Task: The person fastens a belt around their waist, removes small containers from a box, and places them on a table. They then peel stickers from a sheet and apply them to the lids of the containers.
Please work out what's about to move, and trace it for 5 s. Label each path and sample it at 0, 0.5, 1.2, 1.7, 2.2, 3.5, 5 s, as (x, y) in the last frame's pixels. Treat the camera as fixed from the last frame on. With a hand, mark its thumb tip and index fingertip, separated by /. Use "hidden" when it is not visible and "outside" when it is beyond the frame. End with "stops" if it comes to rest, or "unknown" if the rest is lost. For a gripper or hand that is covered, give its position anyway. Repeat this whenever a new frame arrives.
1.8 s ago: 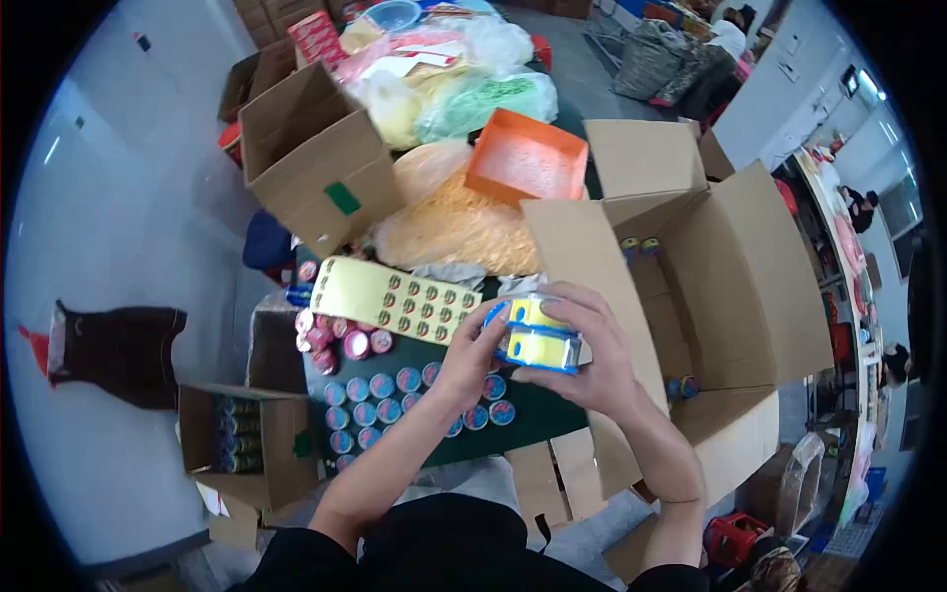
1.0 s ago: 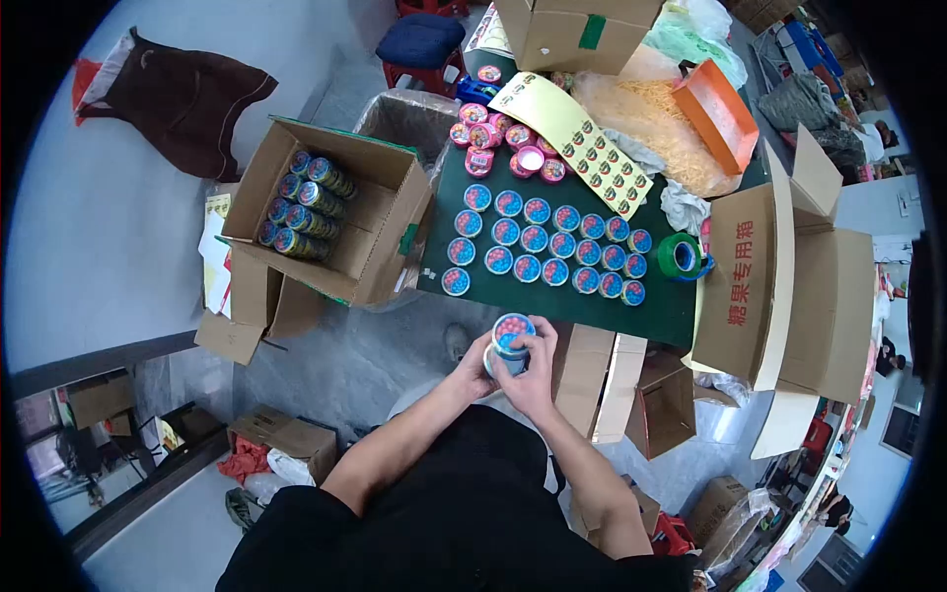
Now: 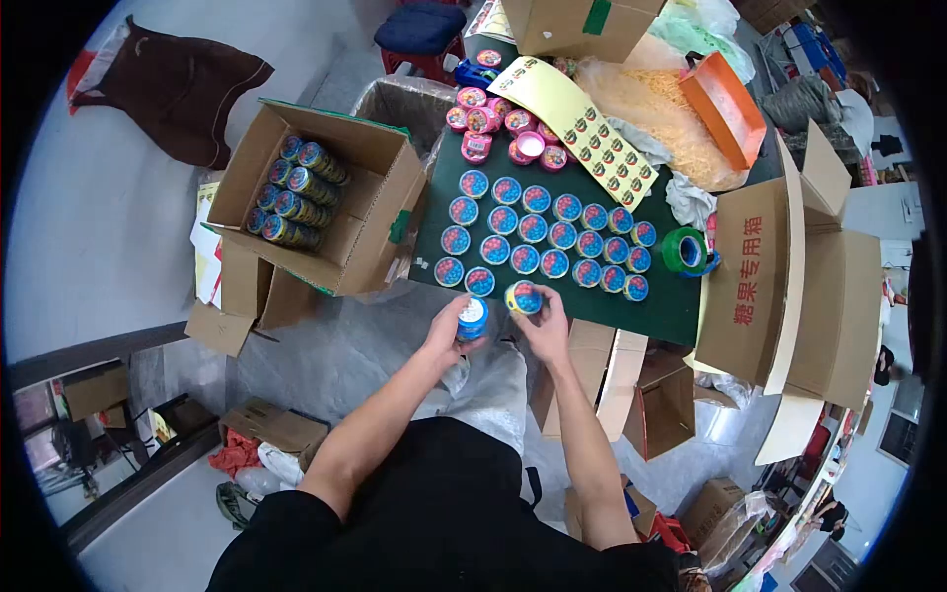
small blue-lidded yellow container: (472, 314) (470, 329) (571, 313) (551, 303) (545, 292) stops
small blue-lidded yellow container: hidden hidden (490, 345) (479, 349) (503, 336) (573, 298) (573, 298)
small blue-lidded yellow container: hidden hidden hidden hidden (495, 355) (543, 337) (597, 303)
left hand: (466, 295)/(473, 304) (467, 310)/(476, 321) (482, 310)/(503, 330) (477, 334)/(489, 331) (497, 316)/(511, 333) (542, 329)/(545, 337) (535, 292)/(531, 301)
right hand: (514, 314)/(531, 288) (511, 325)/(519, 299) (569, 319)/(573, 304) (554, 304)/(565, 304) (508, 346)/(517, 314) (547, 352)/(560, 323) (784, 304)/(787, 305)

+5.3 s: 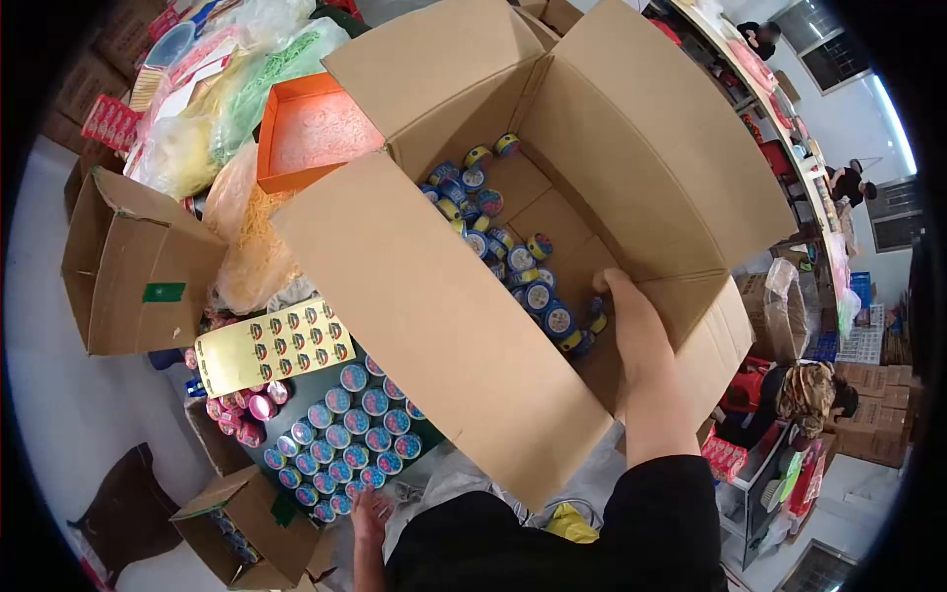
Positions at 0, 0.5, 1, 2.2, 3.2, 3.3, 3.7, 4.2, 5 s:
small blue-lidded yellow container: hidden (534, 290) (443, 440) (427, 429) stops
yellow sticker sheet: (275, 346) (275, 346) (275, 346) (260, 348) (273, 566) (292, 580) (324, 590) (348, 574) (338, 547)
clear logo sticker: hidden hidden hidden hidden hidden hidden hidden outside (275, 470)
left hand: (364, 490)/(370, 487) (365, 479)/(371, 475) (345, 547)/(351, 546) (346, 525)/(351, 520) (263, 591)/(281, 581) outside/(292, 587) outside (332, 589)/(339, 577) (331, 565)/(342, 551)
right hand: (582, 283)/(585, 270) (572, 264)/(514, 246) (437, 436)/(442, 420) (304, 371)/(301, 368) outside outside outside outside (270, 471)/(268, 463)

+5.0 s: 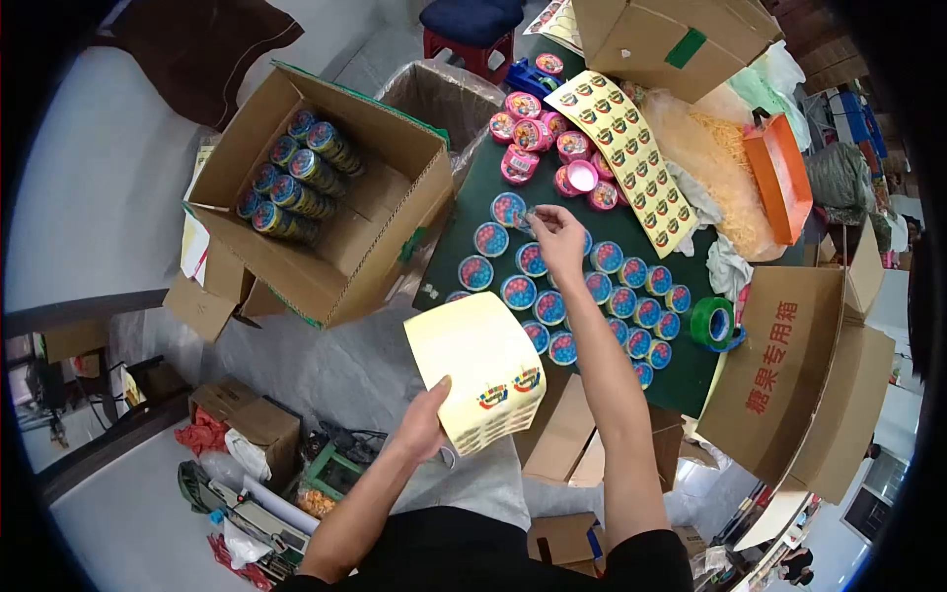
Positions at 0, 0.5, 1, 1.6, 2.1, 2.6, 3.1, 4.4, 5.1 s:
yellow sticker sheet: (476, 367) (463, 339) (468, 319) (535, 354) (540, 348) (504, 309) (515, 299) (513, 297) (587, 311)
clear logo sticker: (522, 221) (506, 209) stops
clear logo sticker: (493, 395) (483, 396) (489, 360) (538, 383) (544, 375) (520, 352) (523, 335) (546, 224) (546, 224)
clear logo sticker: (527, 379) (518, 385) (524, 347) hidden hidden hidden hidden (554, 318) (606, 353)
left hand: (445, 377)/(469, 375) (435, 366)/(459, 380) (435, 328)/(468, 327) (499, 360)/(525, 351) (510, 350)/(541, 346) (483, 321)/(511, 319) (496, 297)/(521, 308) (486, 288)/(506, 297) (541, 334)/(560, 332)
right hand: (530, 216)/(535, 209) (512, 207)/(516, 195) (513, 351)/(514, 311) (559, 386)/(563, 375) (562, 374)/(565, 362) (538, 351)/(534, 338) (543, 337)/(536, 319) (573, 261)/(587, 232) (624, 354)/(632, 337)

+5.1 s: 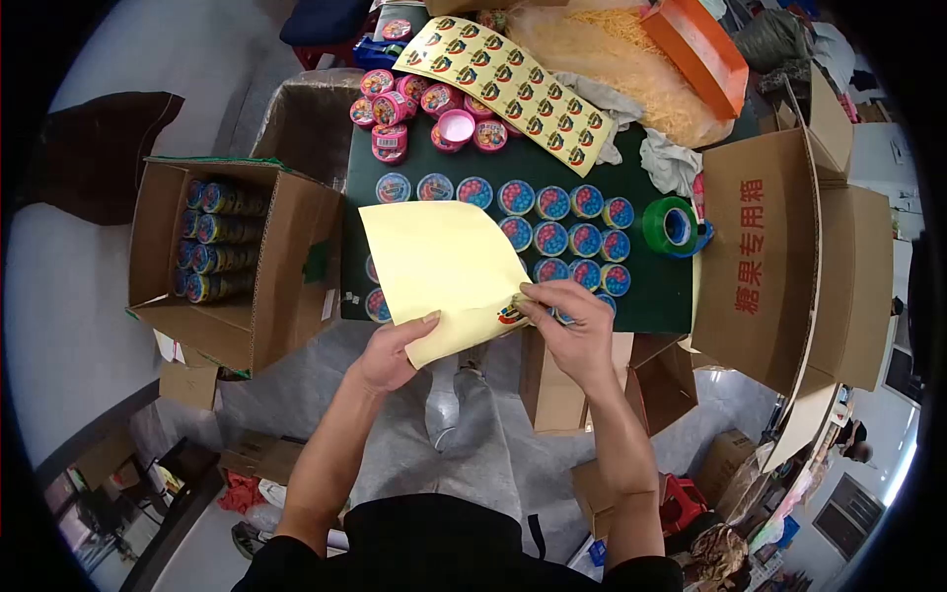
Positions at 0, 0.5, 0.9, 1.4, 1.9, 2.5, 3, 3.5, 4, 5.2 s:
yellow sticker sheet: (447, 281) (468, 290) (464, 282) (438, 316) (405, 301) (413, 307) (473, 328) (494, 338) (479, 357) (480, 320)
clear logo sticker: (511, 312) (520, 312) (516, 312) (537, 234) (471, 193) stops
clear logo sticker: hidden hidden hidden hidden hidden (474, 324) (519, 346) (535, 348) (566, 254) (517, 197)
clear logo sticker: hidden hidden hidden hidden hidden hidden hidden hidden (466, 347) (505, 345)
clear logo sticker: hidden hidden hidden hidden hidden hidden hidden hidden (427, 363) (464, 360)
left hand: (424, 317)/(453, 305) (436, 305)/(466, 295) (436, 308)/(458, 298) (403, 308)/(432, 300) (382, 321)/(410, 319) (375, 296)/(414, 286) (432, 332)/(455, 310) (452, 328)/(471, 312) (416, 320)/(434, 310) (458, 319)/(475, 305)
right hand: (524, 310)/(526, 288) (536, 310)/(529, 296) (533, 311)/(527, 299) (547, 232)/(550, 220) (474, 191)/(481, 183) (476, 325)/(475, 289) (530, 348)/(532, 324) (555, 354)/(546, 341) (579, 253)/(580, 243) (515, 341)/(518, 318)

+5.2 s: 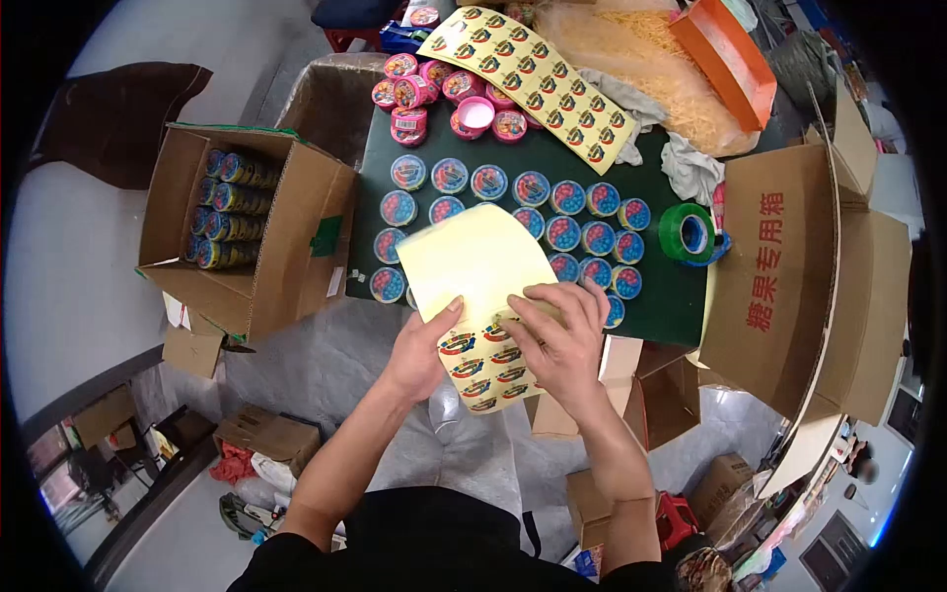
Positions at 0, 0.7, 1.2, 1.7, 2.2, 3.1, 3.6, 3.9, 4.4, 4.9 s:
yellow sticker sheet: (478, 302) (486, 322) (486, 319) (498, 311) (478, 301) (474, 297) (475, 302) (474, 302) (469, 283) (480, 272)
clear logo sticker: (499, 329) (500, 337) (499, 331) (531, 344) (568, 197) stops
clear logo sticker: (457, 342) (461, 347) (463, 339) (469, 346) (447, 353) (460, 335) (458, 343) (452, 341) (459, 327) (609, 198)
left hand: (455, 299)/(475, 287) (459, 303)/(478, 295) (466, 294)/(481, 290) (474, 294)/(489, 292) (444, 305)/(455, 305) (447, 282)/(475, 281) (447, 301)/(476, 304) (444, 295)/(474, 303) (443, 276)/(473, 280) (443, 270)/(459, 277)
right hand: (512, 327)/(516, 303) (514, 337)/(510, 315) (520, 332)/(503, 305) (538, 341)/(540, 335) (575, 194)/(580, 187) (482, 355)/(488, 323) (473, 347)/(469, 327) (475, 349)/(462, 335) (464, 342)/(464, 333) (619, 197)/(626, 193)

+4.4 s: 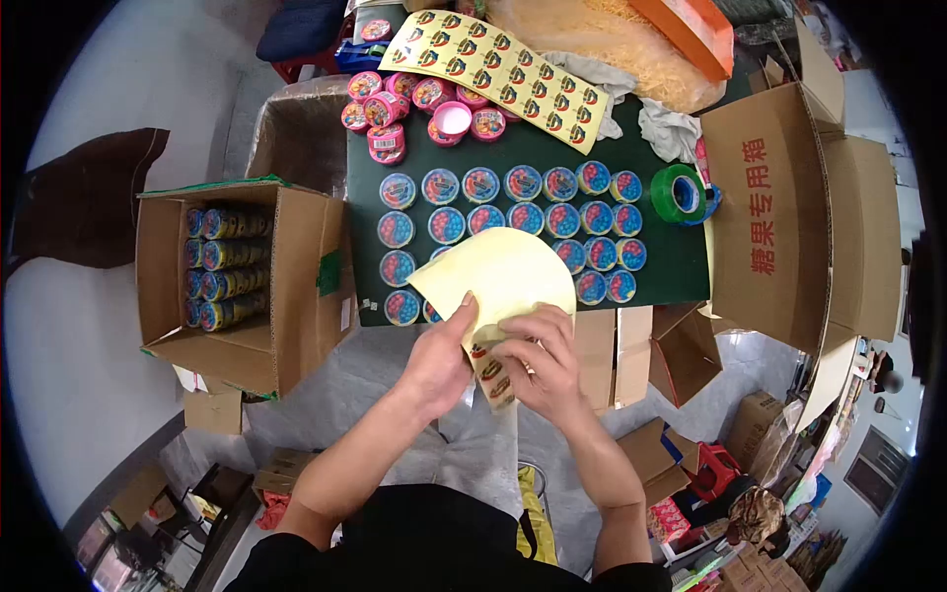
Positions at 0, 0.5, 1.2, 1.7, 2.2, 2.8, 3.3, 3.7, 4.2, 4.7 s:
yellow sticker sheet: (494, 296) (499, 280) (523, 277) (507, 289) (477, 301) (492, 288) (512, 256) (551, 242) (550, 254) (495, 304)
clear logo sticker: (491, 339) (599, 177) stops
clear logo sticker: hidden hidden (529, 339) (488, 335) (456, 347) (477, 324) (639, 189) (625, 186) stops
clear logo sticker: hidden hidden hidden hidden hidden hidden (521, 282) (558, 267) (564, 272) (518, 327)
left hand: (468, 294)/(495, 291) (464, 288)/(477, 288) (474, 272)/(491, 267) (467, 299)/(499, 293) (439, 309)/(476, 315) (444, 289)/(481, 288) (454, 273)/(476, 263) (502, 257)/(511, 251) (498, 261)/(519, 257) (451, 340)/(480, 304)
right hand: (502, 353)/(502, 347) (609, 174)/(615, 169) (590, 255)/(597, 218) (502, 341)/(509, 311) (469, 348)/(468, 329) (483, 342)/(482, 332) (651, 187)/(655, 183) (636, 185)/(642, 179) (591, 297)/(604, 257) (521, 329)/(530, 302)

